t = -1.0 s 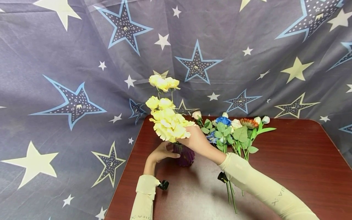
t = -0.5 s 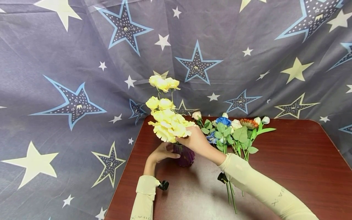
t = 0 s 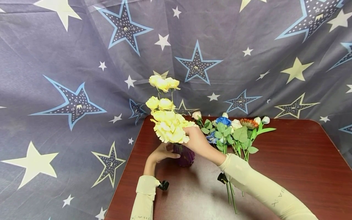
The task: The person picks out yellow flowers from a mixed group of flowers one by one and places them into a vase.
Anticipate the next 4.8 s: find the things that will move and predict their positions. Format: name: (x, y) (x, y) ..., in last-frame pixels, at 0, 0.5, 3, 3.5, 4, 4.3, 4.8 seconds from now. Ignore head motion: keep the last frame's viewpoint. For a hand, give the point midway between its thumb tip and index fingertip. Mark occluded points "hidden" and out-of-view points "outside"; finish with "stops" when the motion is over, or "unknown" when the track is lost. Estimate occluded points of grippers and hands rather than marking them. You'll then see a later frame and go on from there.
large ruffled yellow flower: (171, 130) (170, 135) (169, 144) stops
right hand: (173, 138) (172, 139) (173, 137) (179, 131) (195, 124) (205, 124) (224, 124)

